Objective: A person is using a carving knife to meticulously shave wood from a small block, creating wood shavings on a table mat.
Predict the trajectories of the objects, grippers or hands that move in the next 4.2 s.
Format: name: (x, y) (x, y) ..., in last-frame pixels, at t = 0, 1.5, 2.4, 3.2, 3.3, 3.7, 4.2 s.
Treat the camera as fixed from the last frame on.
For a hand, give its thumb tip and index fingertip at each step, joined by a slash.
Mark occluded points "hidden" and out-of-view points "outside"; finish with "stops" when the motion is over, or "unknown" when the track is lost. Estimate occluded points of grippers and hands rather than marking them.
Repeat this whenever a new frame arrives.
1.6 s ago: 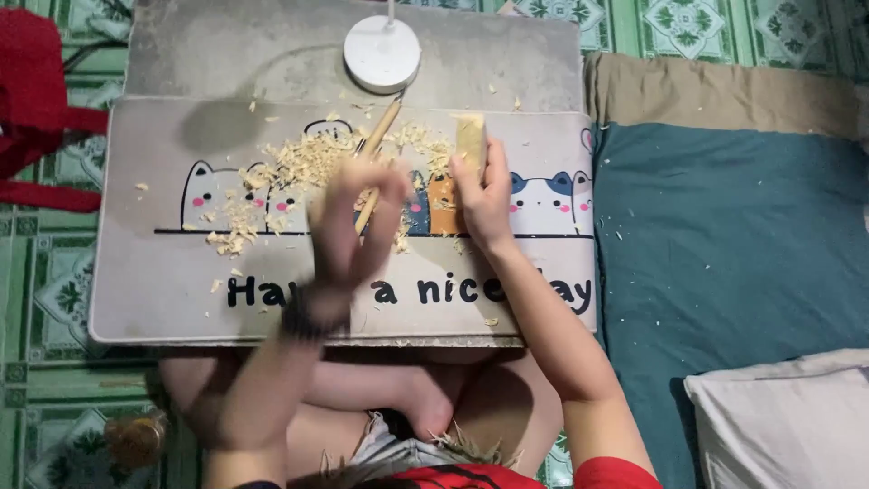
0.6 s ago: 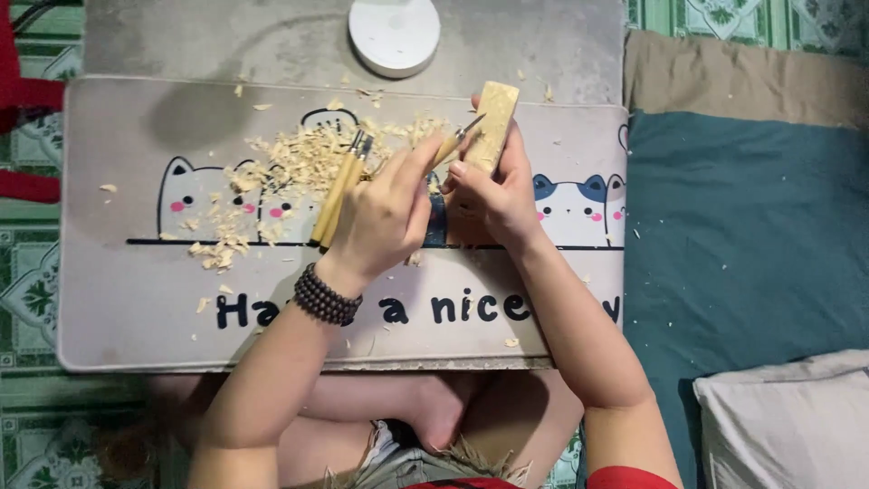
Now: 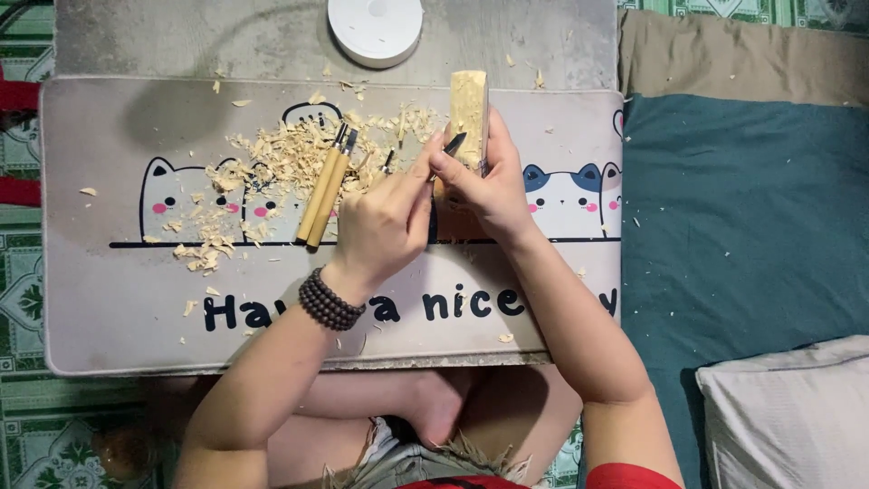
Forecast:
small wooden block: (467, 120) (473, 127) (479, 126) (453, 133) stops
left hand: (428, 185)/(443, 134) (420, 192)/(439, 145) (421, 188)/(433, 142) (426, 190)/(433, 164) (424, 190)/(433, 162) (421, 191)/(425, 155) (416, 192)/(423, 163)
right hand: (433, 156)/(454, 109) (437, 170)/(462, 101) (438, 149)/(467, 101) (429, 179)/(438, 110) (429, 176)/(438, 116) (427, 174)/(444, 117) (421, 165)/(439, 123)

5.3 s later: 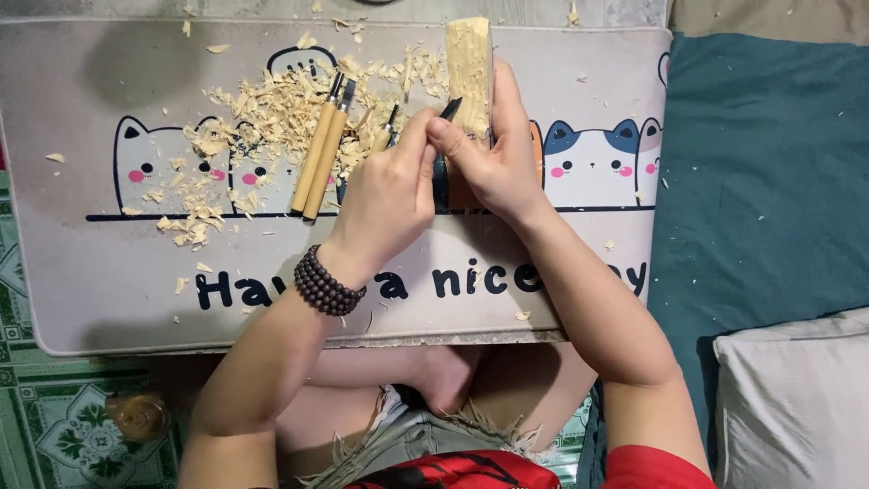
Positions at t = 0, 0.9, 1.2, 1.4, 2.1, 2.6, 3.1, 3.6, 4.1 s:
small wooden block: (470, 79) (468, 82) (459, 91) (465, 97) (483, 106) (494, 85) (488, 77) (493, 84) (490, 87)
wooden-handled carving knife with angled blade: (426, 139) (422, 136) (407, 144) (412, 142) (432, 129) (451, 118) (431, 118) stops
left hand: (426, 152)/(433, 109) (426, 150)/(438, 121) (403, 154)/(404, 113) (299, 249)/(297, 221) (103, 388)/(140, 392) (445, 140)/(453, 126) (432, 127)/(436, 107) (424, 129)/(427, 99) (426, 126)/(425, 109)
right hand: (434, 125)/(455, 58) (435, 122)/(455, 70) (438, 130)/(447, 71) (448, 126)/(451, 80) (466, 114)/(454, 85) (461, 130)/(474, 57) (467, 105)/(468, 43) (452, 105)/(473, 60) (453, 90)/(467, 92)

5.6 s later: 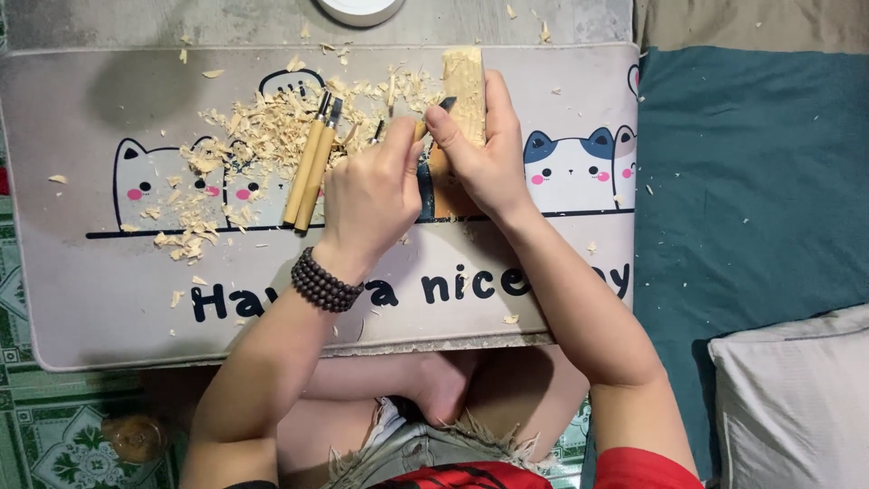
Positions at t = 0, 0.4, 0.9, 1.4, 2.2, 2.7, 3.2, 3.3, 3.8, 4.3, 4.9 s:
small wooden block: (464, 99) (464, 100) (466, 96) (456, 101) (421, 124) (417, 121) (445, 108) (454, 107) (465, 104) (465, 107) (456, 106)
wooden-handled carving knife with angled blade: (414, 133) (419, 126) (421, 116) (394, 111) (349, 106) (359, 98) (367, 106) (391, 114) (411, 124) (413, 120) (379, 109)
left hand: (410, 143)/(411, 130) (416, 137)/(413, 128) (423, 131)/(413, 121) (397, 122)/(418, 125) (391, 99)/(389, 102) (384, 102)/(382, 107) (380, 97)/(377, 108) (393, 114)/(394, 123) (410, 127)/(405, 125) (415, 124)/(406, 125) (393, 111)/(400, 119)
right hand: (431, 114)/(447, 94) (432, 100)/(446, 102) (433, 92)/(446, 105) (436, 110)/(442, 98) (407, 142)/(414, 96) (402, 156)/(415, 90) (431, 131)/(436, 85) (441, 117)/(443, 82) (442, 115)/(449, 79) (429, 99)/(443, 101) (424, 114)/(446, 97)

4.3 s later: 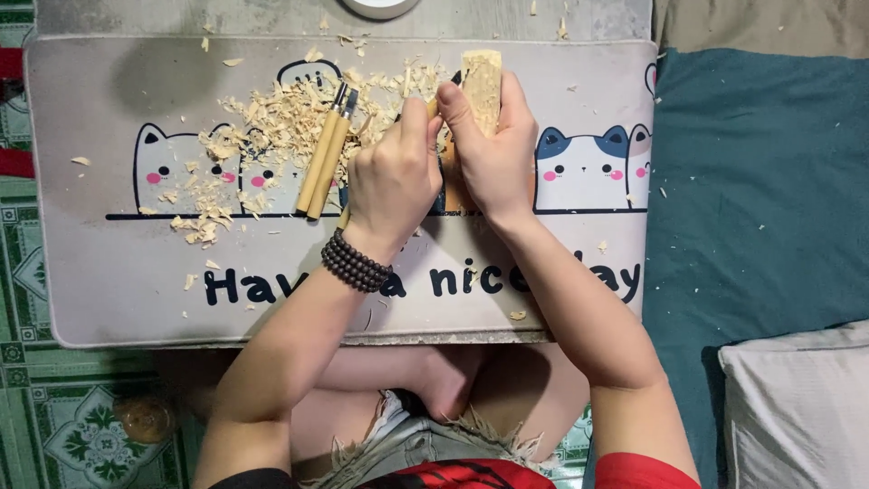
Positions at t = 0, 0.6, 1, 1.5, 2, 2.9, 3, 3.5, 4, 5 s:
small wooden block: (479, 101) (470, 100) (469, 86) (469, 87) (473, 89) (468, 101) (468, 98) (470, 93) (477, 92) (469, 97)
wooden-handled carving knife with angled blade: (426, 113) (394, 101) (426, 126) (429, 126) (435, 113) (435, 127) (435, 126) (441, 122) (441, 118) (435, 126)
left hand: (429, 117)/(420, 117) (408, 103)/(414, 111) (423, 137)/(422, 134) (427, 135)/(420, 131) (434, 125)/(424, 124) (429, 134)/(424, 133) (429, 134)/(422, 133) (430, 139)/(424, 132) (434, 127)/(426, 129) (427, 141)/(424, 132)
right hand: (445, 92)/(457, 95) (439, 107)/(461, 91) (451, 131)/(454, 73) (440, 122)/(458, 60) (443, 99)/(457, 100) (450, 116)/(455, 82) (449, 116)/(454, 75) (442, 106)/(461, 46) (448, 93)/(456, 70) (436, 111)/(454, 69)

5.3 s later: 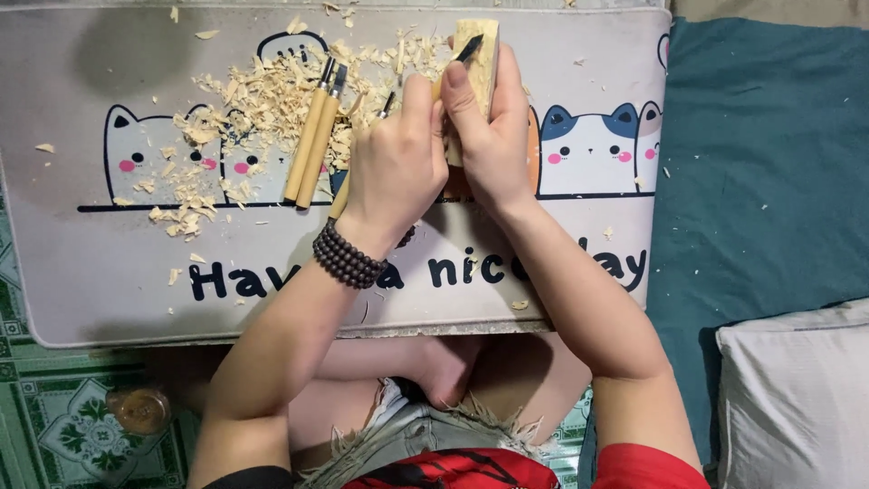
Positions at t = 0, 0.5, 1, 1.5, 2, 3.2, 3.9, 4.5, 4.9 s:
small wooden block: (474, 79) (467, 83) (465, 78) (461, 44) (506, 41) (507, 60) (518, 55) stops
wooden-handled carving knife with angled blade: (439, 86) (428, 101) (409, 102) (387, 87) (456, 131) (462, 112) (459, 120) (463, 99) (465, 131)
left hand: (432, 106)/(425, 101) (426, 113)/(418, 113) (409, 104)/(408, 112) (420, 108)/(420, 87) (457, 141)/(453, 128) (454, 121)/(454, 113) (451, 128)/(446, 124) (457, 113)/(452, 106) (458, 138)/(454, 133)
right hand: (449, 75)/(447, 65) (435, 90)/(444, 54) (451, 111)/(470, 51) (473, 95)/(474, 19) (538, 41)/outside (537, 60)/(527, 7) (553, 55)/(540, 4) (553, 63)/(540, 12) (557, 60)/(540, 12)

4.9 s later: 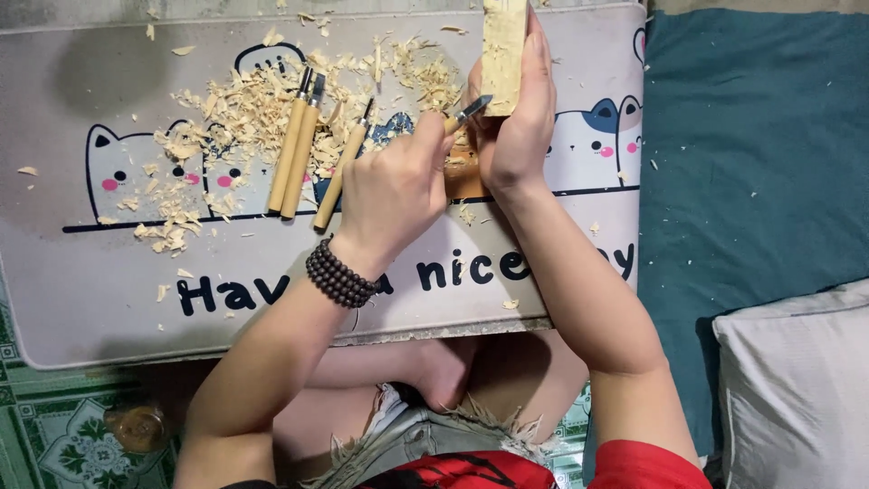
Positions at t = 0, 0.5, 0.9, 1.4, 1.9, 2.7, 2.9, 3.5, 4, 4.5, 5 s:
small wooden block: (502, 52) (501, 57) (497, 56) (497, 57) (490, 61) (479, 64) (474, 64) (455, 71) (473, 66) (477, 59) (470, 57)
wooden-handled carving knife with angled blade: (447, 126) (449, 98) (449, 121) (448, 123) (444, 126) (442, 123) (436, 117) (428, 136) (439, 170) (424, 123) (421, 110)
left hand: (440, 134)/(435, 129) (442, 114)/(436, 103) (439, 129)/(437, 121) (441, 135)/(434, 126) (437, 139)/(430, 135) (434, 137)/(430, 132) (430, 138)/(425, 131) (442, 142)/(444, 74) (447, 171)/(462, 138) (419, 134)/(417, 121) (417, 125)/(410, 123)
right hand: (537, 50)/(518, 2) (532, 55)/(516, 3) (523, 61)/(506, 9) (528, 57)/(505, 10) (523, 58)/(497, 13) (513, 61)/(485, 20) (508, 66)/(480, 24) (491, 70)/(454, 30) (505, 65)/(469, 17) (515, 55)/(478, 5) (493, 61)/(466, 14)

